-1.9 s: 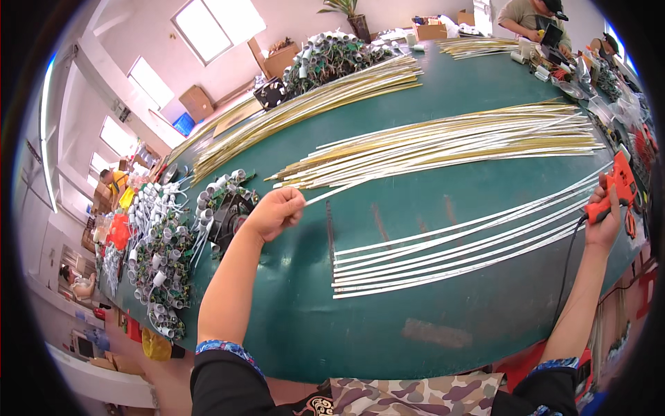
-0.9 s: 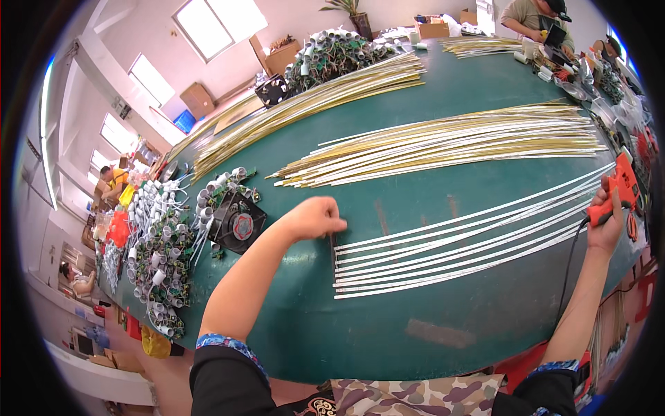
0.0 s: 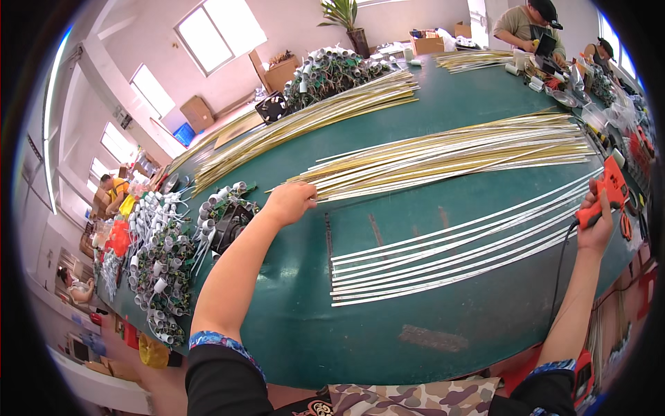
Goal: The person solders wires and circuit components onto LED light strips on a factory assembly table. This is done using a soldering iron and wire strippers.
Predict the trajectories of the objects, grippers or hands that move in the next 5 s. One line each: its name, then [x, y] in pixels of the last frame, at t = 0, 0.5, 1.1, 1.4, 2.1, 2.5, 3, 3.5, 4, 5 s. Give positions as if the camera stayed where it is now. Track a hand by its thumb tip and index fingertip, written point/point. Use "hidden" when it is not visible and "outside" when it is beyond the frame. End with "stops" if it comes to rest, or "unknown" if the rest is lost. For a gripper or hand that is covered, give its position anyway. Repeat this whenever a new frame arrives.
white LED strip: [436, 177] [441, 186] [451, 201] [457, 219] stops
white LED strip: [434, 172] [431, 173] [438, 194] [446, 194] [437, 197] [442, 196] [433, 185] [451, 198] [460, 212] [459, 216]
left hand: [314, 203]/[309, 199] [306, 211]/[300, 217] [318, 246]/[319, 249] [330, 249]/[331, 251] [318, 236]/[306, 234] [308, 241]/[304, 238] [292, 225]/[290, 228] [315, 230]/[311, 238] [327, 246]/[329, 247] [322, 207]/[318, 206]

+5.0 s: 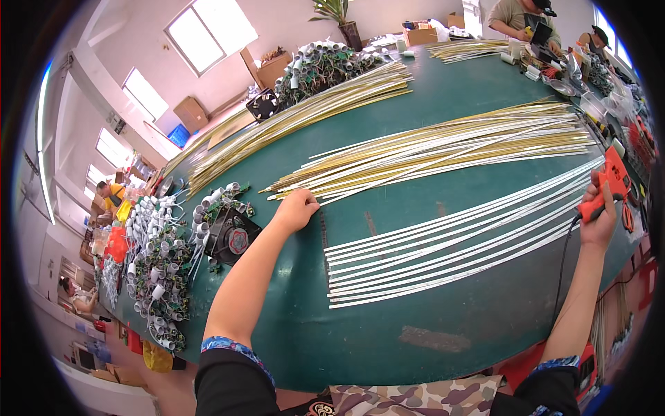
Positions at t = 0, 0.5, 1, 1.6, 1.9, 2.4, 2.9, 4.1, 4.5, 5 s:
white LED strip: [442, 170] [445, 172] [441, 170] [456, 208] stops
white LED strip: hidden hidden hidden hidden hidden hidden [442, 158] [458, 203] stops
left hand: [317, 205]/[312, 205] [310, 209]/[305, 207] [310, 228]/[310, 232] [319, 242]/[321, 242] [331, 242]/[324, 238] [310, 196]/[306, 191] [310, 183]/[307, 181] [321, 242]/[322, 243] [332, 240]/[321, 237] [331, 200]/[324, 199]

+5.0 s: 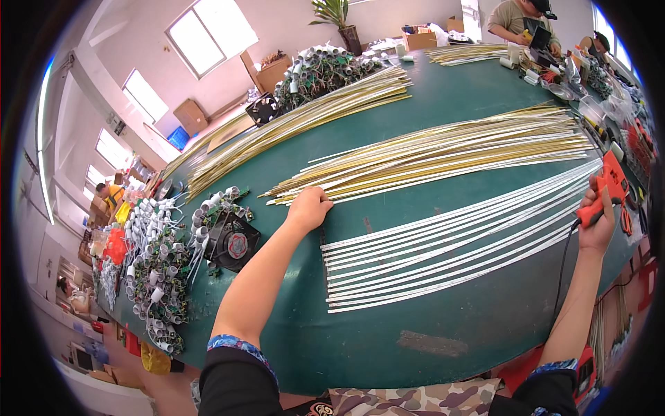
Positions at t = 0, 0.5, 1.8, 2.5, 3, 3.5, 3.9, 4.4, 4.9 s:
white LED strip: [447, 175] [453, 178] [453, 211] [450, 203] stops
white LED strip: hidden hidden hidden hidden hidden hidden hidden [448, 170] [451, 185]
left hand: [331, 205]/[323, 203] [325, 210]/[320, 208] [328, 234]/[324, 233] [329, 238]/[323, 237] [325, 245]/[315, 241] [326, 243]/[313, 239] [321, 210]/[316, 210] [317, 202]/[319, 201] [319, 219]/[325, 215]

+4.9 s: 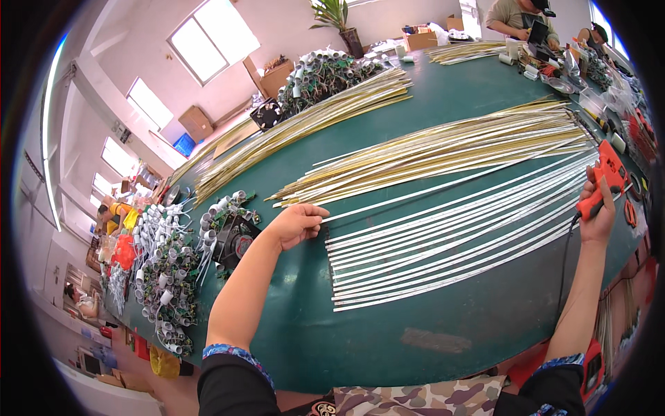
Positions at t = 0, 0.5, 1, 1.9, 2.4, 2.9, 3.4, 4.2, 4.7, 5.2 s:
white LED strip: [452, 183] [449, 187] [451, 196] stops
white LED strip: hidden hidden hidden [434, 169] [444, 186] [448, 192] stops
white LED strip: hidden hidden hidden hidden hidden hidden hidden hidden [431, 172] [437, 186]
left hand: [322, 220]/[328, 217] [321, 223]/[322, 224] [330, 233]/[322, 234] [308, 211]/[303, 208] [314, 227]/[317, 225] [329, 231]/[326, 229] [302, 208]/[304, 207] [297, 215]/[298, 213] [303, 215]/[303, 213] [307, 214]/[308, 216]

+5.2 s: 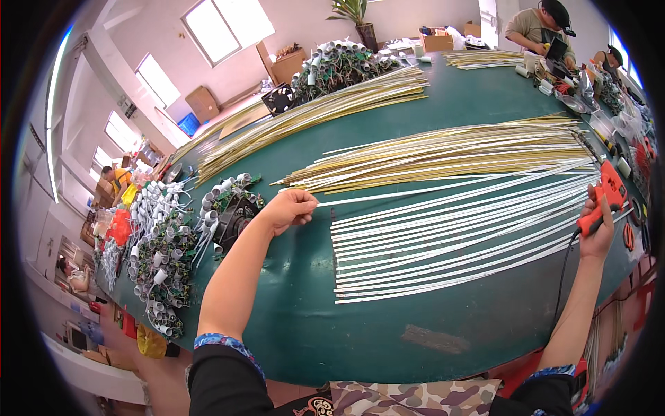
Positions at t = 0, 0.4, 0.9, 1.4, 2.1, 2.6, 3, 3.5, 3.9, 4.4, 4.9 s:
orange soldering gun: [610, 187] [609, 188] [611, 189] [611, 188] [611, 188] [610, 188] [610, 188] [585, 172] [554, 183] [537, 191] [539, 186]
white LED strip: hidden hidden hidden [445, 164] [453, 181] [458, 192] [465, 188] stops
bunch of white end caps with circuit boards: [217, 200] [217, 200] [217, 200] [217, 200] [217, 200] [217, 200] [217, 200] [217, 200] [232, 206] [235, 220] [214, 247]
left hand: [315, 202]/[315, 204] [334, 215]/[332, 215] [339, 216]/[328, 213] [327, 195]/[327, 194] [326, 208]/[329, 208] [342, 211]/[333, 213] [346, 213]/[326, 213] [212, 259]/[211, 252] [216, 193]/[216, 190] [212, 215]/[220, 224] [193, 246]/[189, 249]
right hand: [604, 198]/[598, 184] [603, 198]/[597, 184] [604, 200]/[599, 185] [604, 200]/[598, 184] [604, 199]/[598, 184] [603, 198]/[598, 186] [603, 196]/[595, 184] [579, 185]/[575, 173] [548, 201]/[544, 185] [530, 211]/[527, 193] [533, 211]/[527, 188]

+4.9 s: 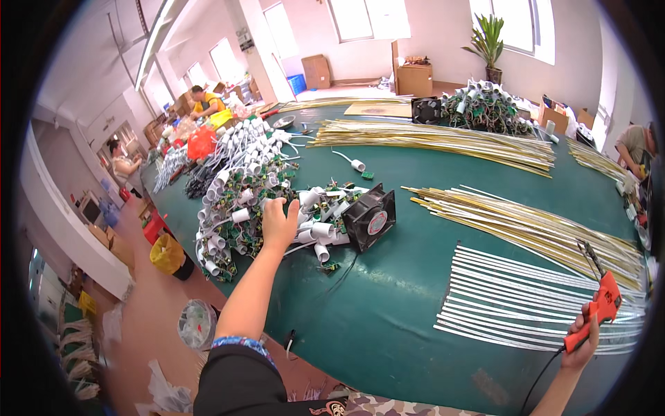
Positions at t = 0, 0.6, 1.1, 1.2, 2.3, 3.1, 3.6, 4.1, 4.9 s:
orange soldering gun: [606, 298] [608, 304] [607, 299] [607, 307] [601, 307] [507, 351] [483, 360] [548, 322] [541, 301]
black square fan: [370, 218] [394, 214] [398, 220] stops
circuit board with white end cap and cable: [323, 256] [325, 258] [326, 259] [330, 249] [296, 209] [475, 365] [464, 383] [481, 343] [465, 352]
left hand: [302, 204]/[292, 204] [379, 216]/[368, 201] [333, 265]/[339, 251] [344, 273]/[346, 261] [322, 227]/[321, 215] [503, 318]/[507, 327] [497, 326]/[497, 338] [491, 310]/[491, 319] [502, 325]/[502, 328]
right hand: [595, 315]/[597, 297] [596, 319]/[598, 299] [596, 317]/[597, 296] [597, 320]/[598, 299] [584, 331]/[582, 315] [495, 352]/[550, 328] [493, 352]/[519, 328] [510, 346]/[523, 324] [517, 330]/[526, 319]

